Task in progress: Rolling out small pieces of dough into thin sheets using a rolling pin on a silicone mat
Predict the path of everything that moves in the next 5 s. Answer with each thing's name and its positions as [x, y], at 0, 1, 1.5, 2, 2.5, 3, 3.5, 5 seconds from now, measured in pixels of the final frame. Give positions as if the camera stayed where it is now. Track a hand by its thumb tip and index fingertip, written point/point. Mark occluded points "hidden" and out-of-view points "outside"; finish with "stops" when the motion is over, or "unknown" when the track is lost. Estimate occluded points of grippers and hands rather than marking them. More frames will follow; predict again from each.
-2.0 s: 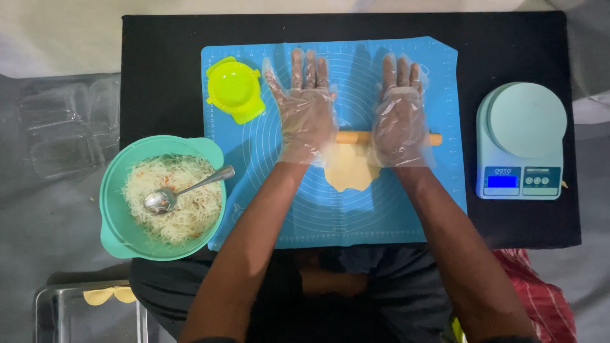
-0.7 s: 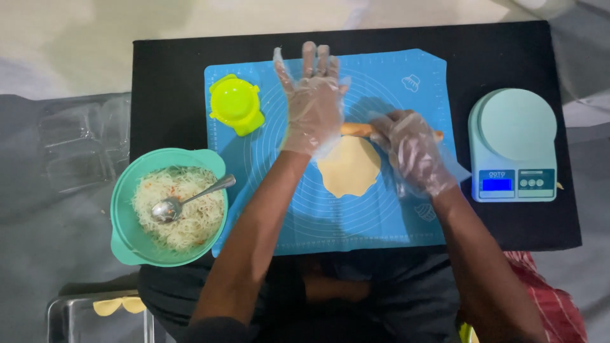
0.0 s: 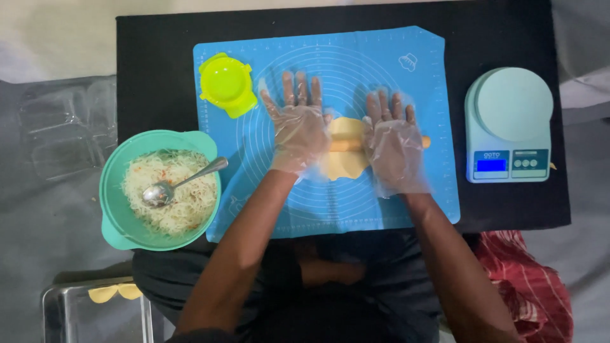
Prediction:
wooden rolling pin: [356, 144] [355, 170] [353, 178] [353, 185] [354, 193] [348, 162] [358, 165] [374, 192]
left hand: [331, 114]/[315, 78] [328, 158]/[314, 123] [327, 171]/[315, 136] [328, 190]/[316, 156] [293, 186]/[312, 172] [332, 183]/[320, 157] [347, 189]/[332, 154] [339, 219]/[344, 201]
right hand: [365, 122]/[369, 96] [357, 169]/[363, 143] [358, 181]/[363, 154] [358, 199]/[359, 173] [375, 184]/[375, 170] [360, 155]/[353, 120] [363, 143]/[355, 107] [400, 177]/[392, 157]

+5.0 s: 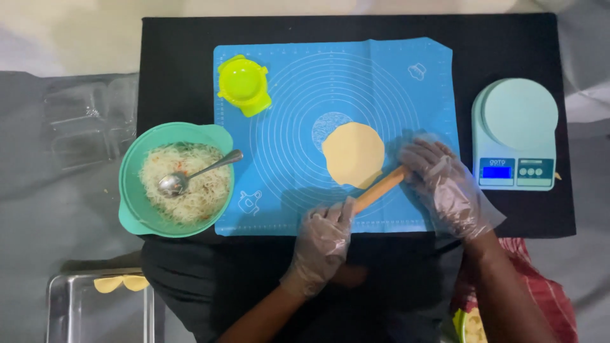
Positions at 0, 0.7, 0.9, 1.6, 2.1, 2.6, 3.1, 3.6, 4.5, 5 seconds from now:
wooden rolling pin: [379, 190] [332, 180] [328, 180] [310, 156] [301, 151] [326, 165] [303, 153] [292, 143] [363, 149] [373, 132]
left hand: [345, 214]/[350, 197] [316, 208]/[311, 194] [312, 206]/[312, 185] [298, 177]/[292, 163] [297, 172]/[288, 154] [315, 193]/[305, 172] [286, 175]/[284, 156] [286, 168]/[274, 150] [344, 124]/[343, 96] [363, 84]/[362, 46]
right hand: [406, 176]/[399, 156] [343, 154]/[337, 133] [326, 137]/[317, 105] [278, 112]/[293, 65] [269, 92]/[287, 42] [336, 114]/[340, 78] [295, 99]/[307, 60] [288, 72]/[307, 29] [376, 157]/[386, 143] [391, 119]/[403, 92]

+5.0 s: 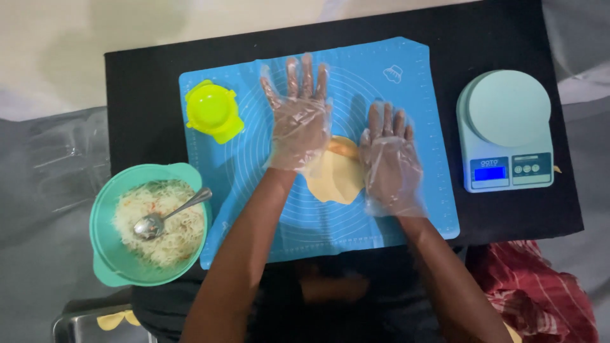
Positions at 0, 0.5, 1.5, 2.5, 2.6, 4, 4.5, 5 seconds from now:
wooden rolling pin: [349, 150] [351, 141] [355, 128] [330, 187] [329, 191] [315, 219] [339, 168] [342, 184]
left hand: [331, 103]/[324, 64] [333, 81]/[322, 40] [341, 82]/[336, 45] [313, 144]/[304, 107] [310, 149]/[302, 113] [260, 173]/[273, 148] [306, 143]/[299, 113] [300, 159]/[291, 129]
right hand: [366, 134]/[375, 104] [371, 120]/[382, 90] [377, 140]/[383, 148] [337, 206]/[340, 176] [342, 207]/[339, 179] [337, 233]/[334, 214] [358, 172]/[359, 177] [351, 198]/[352, 169]

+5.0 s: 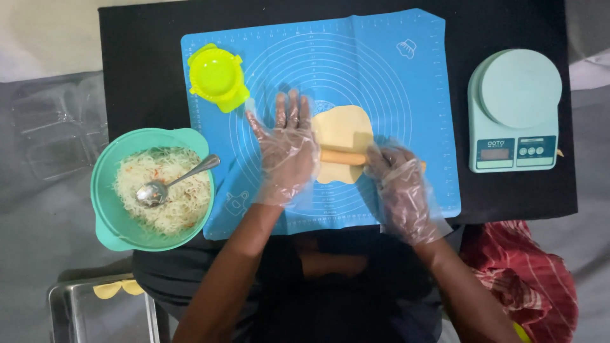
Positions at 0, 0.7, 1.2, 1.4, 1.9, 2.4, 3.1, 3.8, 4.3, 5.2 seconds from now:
wooden rolling pin: [353, 159] [349, 177] [347, 183] [344, 189] [342, 206] [321, 191] [306, 193] [293, 185] [284, 183] [292, 186]
left hand: [311, 132]/[302, 101] [311, 161]/[300, 128] [314, 171]/[297, 144] [317, 174]/[297, 146] [325, 230]/[313, 201] [321, 225]/[307, 203] [319, 231]/[300, 206] [312, 230]/[288, 199] [307, 229]/[282, 204] [305, 228]/[287, 206]
right hand: [362, 173]/[365, 143] [359, 197]/[362, 170] [363, 203]/[363, 177] [363, 205]/[361, 179] [362, 191]/[355, 182] [319, 148]/[307, 134] [254, 152]/[258, 95] [228, 154]/[234, 89] [269, 112]/[275, 54] [241, 132]/[253, 79]

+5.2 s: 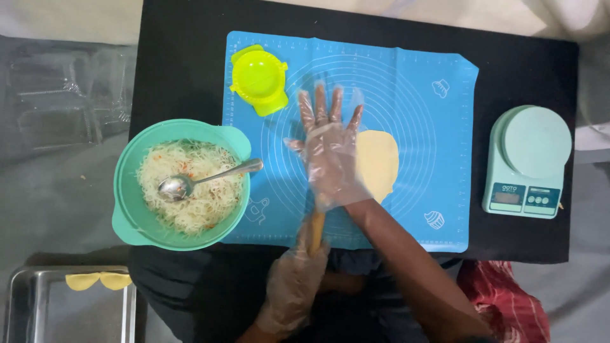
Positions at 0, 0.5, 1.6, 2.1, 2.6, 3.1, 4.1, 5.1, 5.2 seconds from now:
wooden rolling pin: [322, 202] [347, 214] [385, 158] [383, 142] [382, 132] [389, 123] [382, 157] [375, 190] [373, 191]
left hand: [327, 246]/[312, 221] [334, 264]/[326, 233] [362, 126]/[353, 93] [351, 99]/[355, 55] [353, 82]/[361, 35] [354, 67]/[364, 36] [362, 124]/[366, 93] [324, 161]/[330, 119] [322, 163]/[328, 121]
right hand: [281, 141]/[302, 92] [355, 164]/[367, 135] [399, 125]/[411, 113] [401, 101]/[412, 73] [401, 86]/[416, 58] [419, 105]/[420, 91] [397, 172]/[401, 155] [380, 201]/[390, 186] [379, 210]/[385, 191]

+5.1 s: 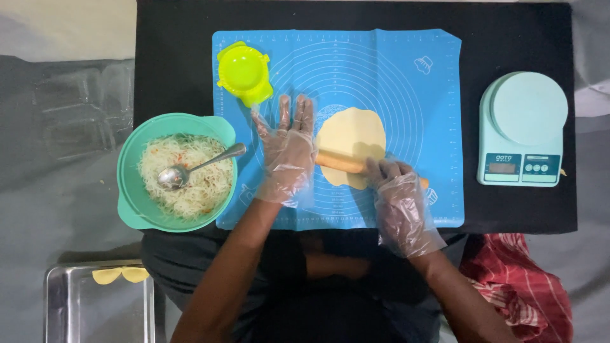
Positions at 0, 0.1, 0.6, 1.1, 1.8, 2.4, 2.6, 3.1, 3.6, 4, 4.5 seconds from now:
wooden rolling pin: [357, 167] [356, 168] [353, 178] [350, 185] [348, 206] [348, 192] [337, 188] [320, 186] [304, 188] [291, 194] [357, 217]
left hand: [308, 144]/[309, 102] [306, 145]/[308, 104] [306, 156]/[305, 114] [304, 163]/[301, 121] [301, 185]/[298, 144] [335, 222]/[327, 197] [328, 223]/[325, 200] [327, 225]/[310, 197] [309, 228]/[303, 206] [297, 232]/[297, 211] [332, 230]/[337, 207]
right hand: [360, 175]/[371, 161] [361, 184]/[367, 167] [359, 196]/[363, 178] [360, 202]/[361, 180] [359, 217]/[361, 197] [356, 179]/[350, 179] [339, 172]/[331, 167] [290, 151]/[289, 110] [260, 156]/[272, 99] [251, 153]/[269, 90] [381, 197]/[403, 200]

